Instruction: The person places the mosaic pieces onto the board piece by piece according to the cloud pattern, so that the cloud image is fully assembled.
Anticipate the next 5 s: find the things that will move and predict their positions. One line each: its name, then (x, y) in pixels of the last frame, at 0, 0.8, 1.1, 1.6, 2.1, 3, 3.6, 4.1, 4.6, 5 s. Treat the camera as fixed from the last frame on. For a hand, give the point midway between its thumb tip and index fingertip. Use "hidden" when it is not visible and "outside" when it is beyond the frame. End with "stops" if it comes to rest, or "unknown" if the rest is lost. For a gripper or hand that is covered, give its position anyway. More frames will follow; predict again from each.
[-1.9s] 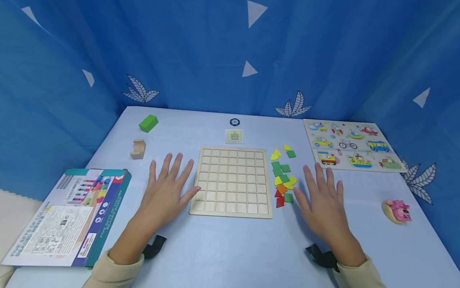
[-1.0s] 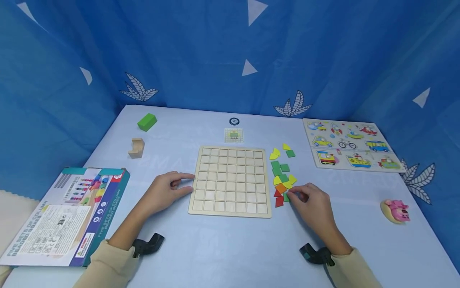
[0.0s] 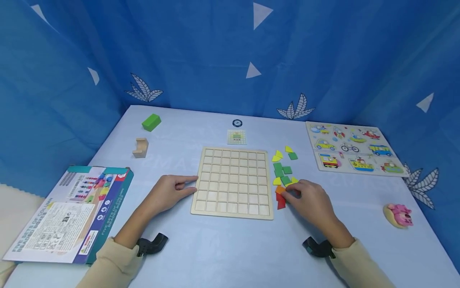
orange square tile: (280, 190) (279, 189) (278, 186) (256, 175) (240, 165) (234, 161) stops
right hand: (285, 194) (284, 195) (281, 190) (259, 179) (242, 168) (237, 164) (260, 168) (296, 176) (300, 182) (297, 181)

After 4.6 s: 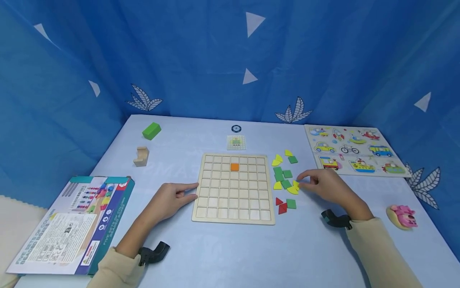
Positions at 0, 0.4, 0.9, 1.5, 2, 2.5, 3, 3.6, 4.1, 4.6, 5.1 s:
yellow quarter-circle tile: (296, 184) (295, 183) (300, 184) (300, 186) (295, 181) (261, 175) (244, 170) stops
right hand: (300, 185) (298, 184) (302, 188) (299, 189) (293, 184) (258, 179) (242, 173) (243, 171) (245, 169) (241, 167) (269, 163)

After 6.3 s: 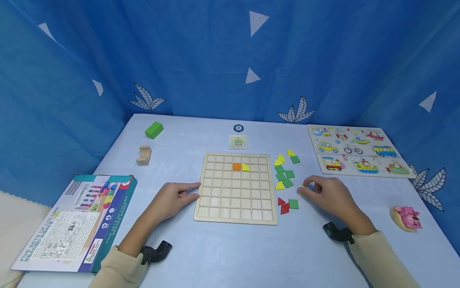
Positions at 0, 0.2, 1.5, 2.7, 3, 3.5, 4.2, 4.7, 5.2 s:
yellow quarter-circle tile: (298, 190) (302, 189) (296, 189) (255, 175) stops
right hand: (302, 192) (303, 193) (299, 194) (257, 179) (256, 179) (273, 169) (283, 190) (278, 190) (278, 191)

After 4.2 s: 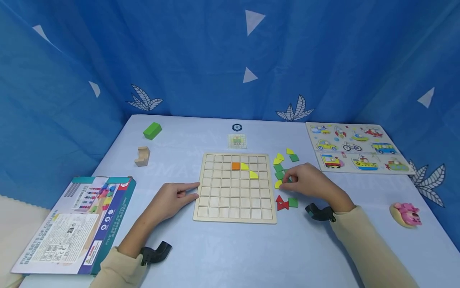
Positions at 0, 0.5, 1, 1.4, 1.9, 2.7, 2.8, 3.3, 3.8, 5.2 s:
yellow quarter-circle tile: (278, 184) (277, 183) (276, 184) (273, 182) (253, 189) (254, 185) stops
right hand: (282, 189) (277, 189) (277, 190) (273, 187) (253, 191) (253, 187) (253, 187) (253, 187) (269, 171) (284, 156)

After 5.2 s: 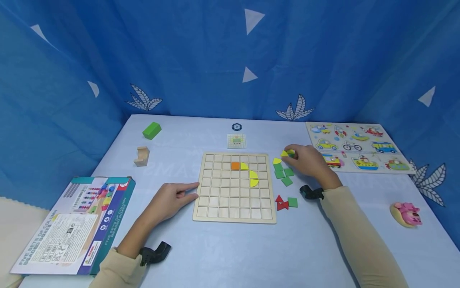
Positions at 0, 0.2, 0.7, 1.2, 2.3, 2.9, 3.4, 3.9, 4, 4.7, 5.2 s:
yellow quarter-circle tile: (285, 154) (284, 155) (284, 156) (248, 161) (226, 167) stops
yellow quarter-circle tile: (290, 151) (290, 151) (290, 151) (290, 151) (290, 151) (290, 151) (290, 151) (290, 151) (290, 151) (287, 151) (279, 147)
right hand: (284, 155) (283, 157) (283, 158) (248, 164) (226, 168) (227, 166) (237, 157) (286, 143) (291, 147) (290, 154) (278, 149)

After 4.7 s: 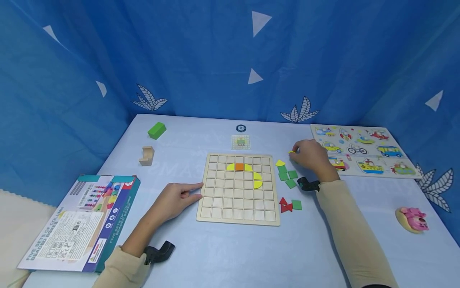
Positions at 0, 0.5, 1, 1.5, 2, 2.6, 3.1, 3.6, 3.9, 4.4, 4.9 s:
yellow quarter-circle tile: (292, 153) (284, 148) (233, 168) (221, 173) stops
yellow quarter-circle tile: (280, 163) (280, 163) (280, 163) (280, 163) (280, 163) (280, 163) (280, 163) (282, 162) (284, 159) (270, 158) (235, 182)
right hand: (294, 155) (283, 151) (231, 171) (219, 175) (216, 177) (256, 148) (283, 161) (284, 163) (286, 162) (271, 163) (237, 185)

